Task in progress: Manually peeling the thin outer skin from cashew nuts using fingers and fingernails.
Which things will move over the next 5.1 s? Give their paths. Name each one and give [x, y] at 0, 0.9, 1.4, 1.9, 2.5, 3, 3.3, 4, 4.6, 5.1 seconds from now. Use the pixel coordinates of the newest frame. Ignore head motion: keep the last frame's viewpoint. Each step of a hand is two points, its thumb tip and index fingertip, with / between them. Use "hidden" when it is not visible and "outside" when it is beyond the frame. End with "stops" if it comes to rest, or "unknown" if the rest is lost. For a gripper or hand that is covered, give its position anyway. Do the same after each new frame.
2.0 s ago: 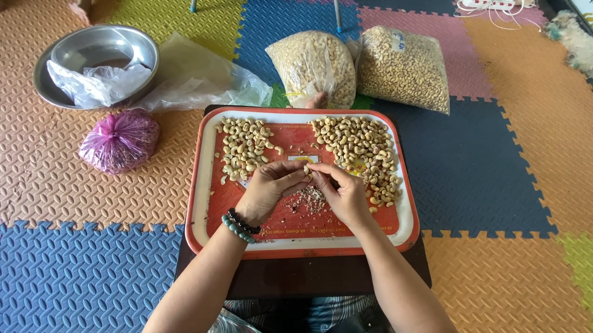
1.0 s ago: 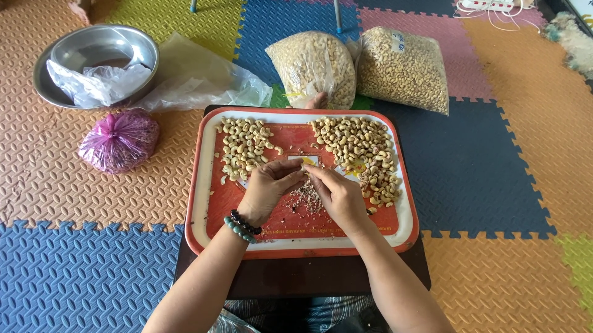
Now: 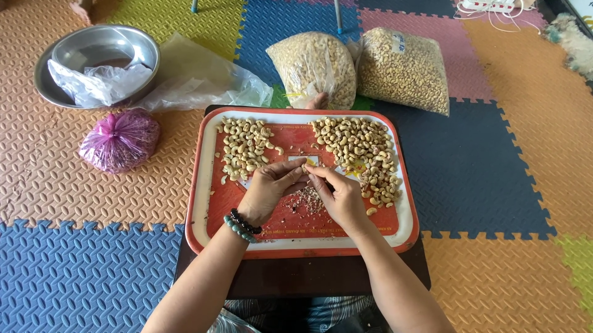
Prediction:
small dark-handled peeling knife: hidden hidden [330, 182] [330, 182] [347, 174] [359, 168] [361, 173] [347, 177] [332, 182] [330, 183]
left hand: [301, 170]/[303, 161] [302, 172]/[302, 161] [304, 174]/[305, 162] [303, 173]/[305, 163] [292, 163]/[294, 153] [306, 185]/[317, 169] [299, 175]/[308, 164] [293, 162]/[295, 159] [304, 170]/[302, 160] [306, 173]/[303, 164]
right hand: [312, 174]/[306, 167] [312, 173]/[307, 164] [314, 172]/[308, 165] [312, 171]/[308, 164] [329, 159]/[324, 150] [346, 166]/[345, 142] [347, 185]/[343, 156] [322, 168]/[315, 155] [314, 175]/[308, 157] [314, 175]/[308, 159]

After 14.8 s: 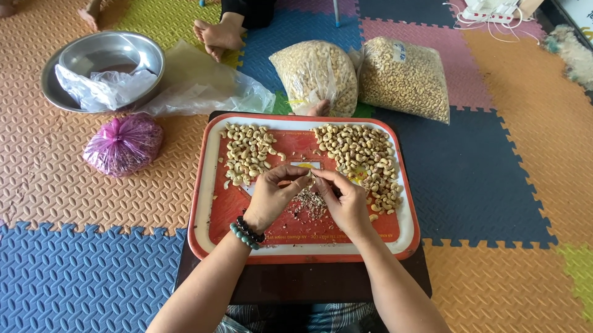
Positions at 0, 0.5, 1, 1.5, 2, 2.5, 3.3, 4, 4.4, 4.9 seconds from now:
pale cashew nut: [310, 175] [309, 174] [311, 175] [308, 172] [281, 152] hidden hidden hidden hidden hidden
pale cashew nut: hidden hidden hidden hidden hidden hidden [306, 173] [311, 174] [272, 149] hidden
small dark-handled peeling knife: [335, 189] [332, 189] [334, 188] [333, 189] [373, 170] [354, 174] [343, 181] [338, 187] [380, 167] [358, 176]
left hand: [309, 181]/[308, 174] [307, 181]/[305, 174] [308, 181]/[307, 174] [303, 175]/[304, 172] [278, 156]/[278, 151] [281, 160]/[270, 143] [309, 181]/[308, 167] [306, 177]/[309, 167] [269, 153]/[268, 143] [303, 174]/[303, 158]
right hand: [318, 179]/[312, 170] [316, 180]/[310, 171] [318, 177]/[311, 170] [315, 179]/[309, 169] [360, 157]/[361, 142] [341, 176]/[343, 150] [326, 173]/[328, 153] [318, 176]/[313, 171] [364, 160]/[379, 137] [337, 173]/[346, 144]

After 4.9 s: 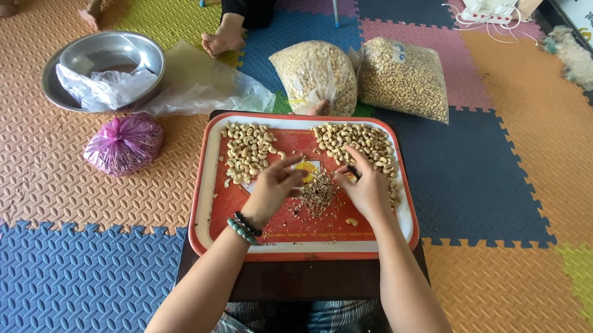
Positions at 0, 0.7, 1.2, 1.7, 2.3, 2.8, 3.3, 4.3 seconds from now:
small dark-handled peeling knife: [356, 173] [338, 181] [331, 188] [332, 186] hidden hidden [331, 187] hidden
left hand: [301, 172]/[301, 156] [307, 176]/[308, 164] [305, 175]/[304, 166] [307, 174]/[307, 167] [306, 175]/[307, 168] stops
right hand: [335, 171]/[344, 142] [321, 170]/[320, 149] [314, 178]/[307, 164] [320, 175]/[311, 165] stops

